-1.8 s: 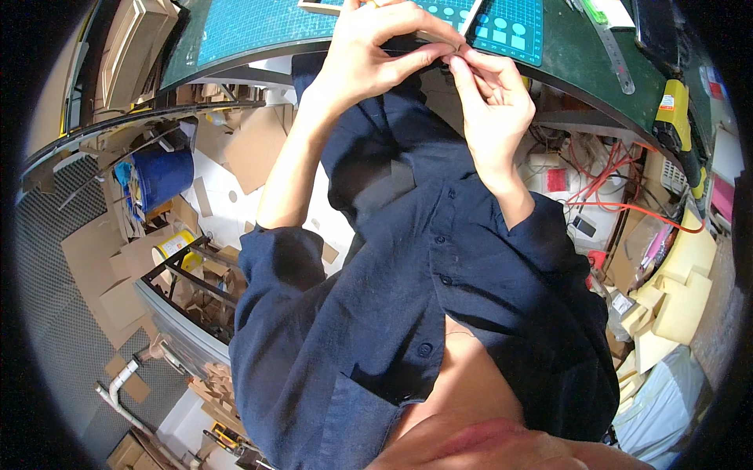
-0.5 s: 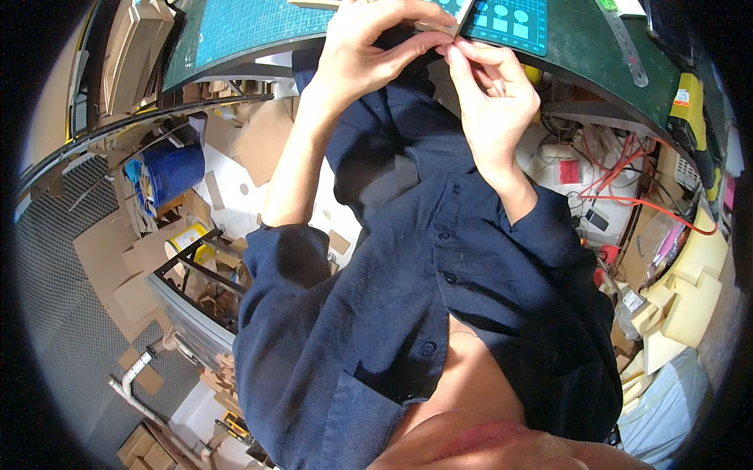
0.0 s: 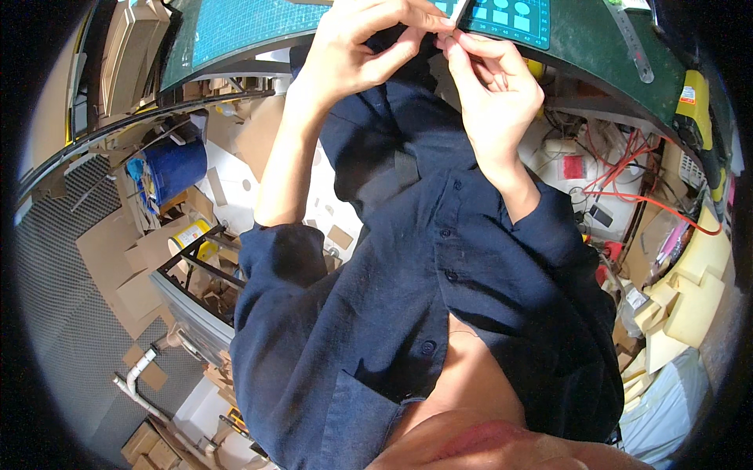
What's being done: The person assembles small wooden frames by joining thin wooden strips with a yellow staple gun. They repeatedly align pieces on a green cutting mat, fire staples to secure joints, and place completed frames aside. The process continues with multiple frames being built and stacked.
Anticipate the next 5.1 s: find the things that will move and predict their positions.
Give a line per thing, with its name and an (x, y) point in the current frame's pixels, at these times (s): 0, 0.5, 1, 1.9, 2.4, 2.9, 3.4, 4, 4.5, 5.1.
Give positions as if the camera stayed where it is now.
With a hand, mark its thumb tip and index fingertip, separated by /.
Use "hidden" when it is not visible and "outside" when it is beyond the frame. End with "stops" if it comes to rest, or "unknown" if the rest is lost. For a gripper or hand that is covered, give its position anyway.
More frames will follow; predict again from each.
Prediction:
small rectangular wooden frame: (441, 9) (444, 12) (443, 14) (450, 14) (446, 19) (445, 21) (445, 22) (440, 23) stops
yellow staple gun: (694, 113) (694, 113) (694, 113) (628, 138) (549, 87) stops
left hand: (418, 33)/(435, 27) (418, 34)/(438, 25) (418, 34)/(439, 26) (418, 36)/(437, 29) (411, 35)/(434, 28) (407, 34)/(435, 28) (404, 36)/(433, 27) (407, 32)/(433, 26) (404, 32)/outside (402, 31)/(398, 4)
right hand: (447, 48)/(452, 35) (442, 40)/(460, 40) (697, 148)/(714, 129) (613, 169)/(626, 144) (522, 112)/(518, 92) (521, 116)/(509, 96) (519, 119)/(506, 96) (523, 124)/(507, 97) (519, 118)/(506, 95) (519, 117)/(509, 92)

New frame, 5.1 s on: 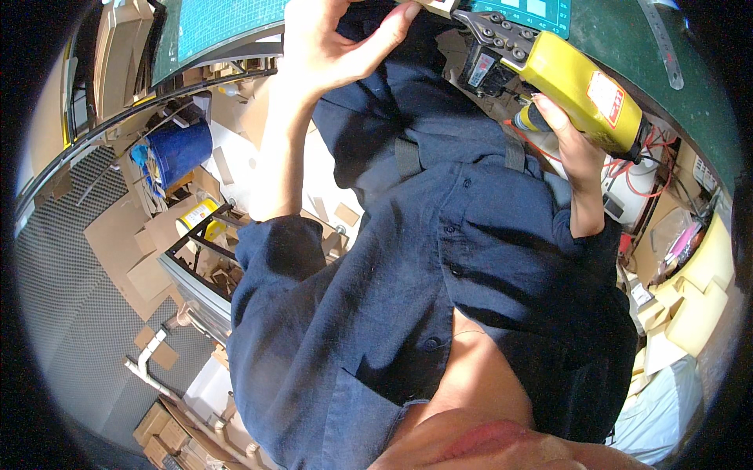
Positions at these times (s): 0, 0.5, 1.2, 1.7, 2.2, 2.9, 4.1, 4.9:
small rectangular wooden frame: (435, 5) outside outside outside outside (142, 169) (234, 371) hidden
yellow staple gun: (566, 85) (595, 108) hidden hidden hidden hidden hidden hidden
left hand: (396, 13)/outside (430, 21)/outside (422, 13)/(398, 1) (339, 17)/(322, 6) (315, 24)/(304, 13) (194, 222)/(175, 205) (232, 366)/(231, 365) (265, 396)/(266, 391)
right hand: (530, 107)/(520, 80) (570, 125)/(572, 95) unknown

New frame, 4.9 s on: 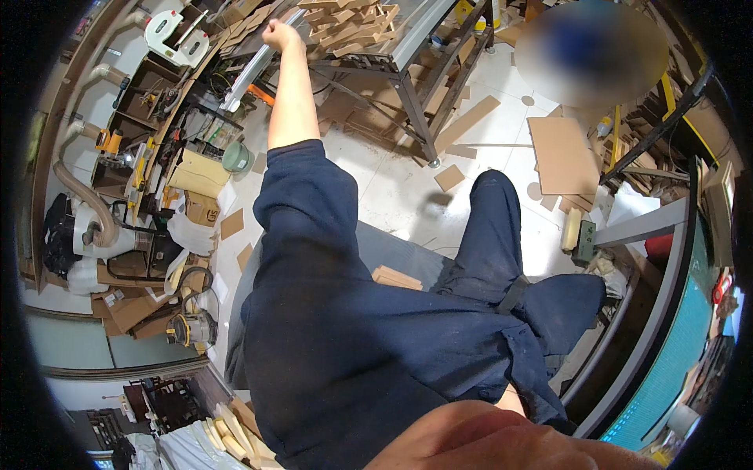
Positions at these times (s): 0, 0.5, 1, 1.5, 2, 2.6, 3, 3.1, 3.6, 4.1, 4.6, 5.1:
stack of wooden frames: (351, 26) (351, 26) (351, 26) (351, 26) (351, 26) (351, 26) (351, 26) (351, 26) (370, 51) (374, 54) (362, 57) (254, 114)
left hand: (278, 20)/(284, 23) (285, 58)/(287, 62) (350, 28)/(315, 8) (306, 41)/(285, 48) (323, 117)/(317, 112) (339, 139)/(347, 146) (273, 77)/(289, 92) (277, 56)/(296, 74) (319, 54)/(341, 61) (327, 74)/(346, 77) (309, 88)/(333, 88) (219, 168)/(245, 160)
right hand: (540, 355)/(536, 354) (541, 352)/(536, 351) (540, 355)/(534, 355) (541, 365)/(535, 365) (575, 335)/(578, 331) (642, 222)/(632, 230) (516, 52)/(512, 69) (474, 38)/(471, 52) (423, 60)/(418, 63) (403, 49)/(409, 65) (387, 49)/(390, 61) (275, 87)/(289, 102)

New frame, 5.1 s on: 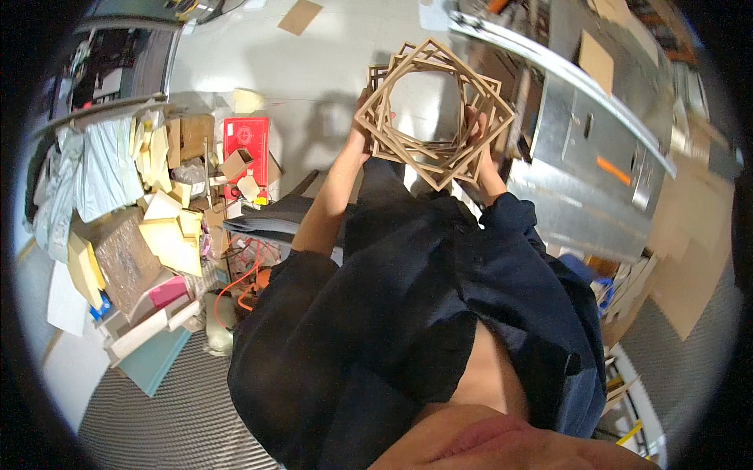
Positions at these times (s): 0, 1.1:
stack of wooden frames: (433, 113) (139, 42)
left hand: (362, 93)/(384, 99) (132, 85)/(144, 72)
right hand: (475, 112)/(465, 108) (151, 20)/(157, 26)

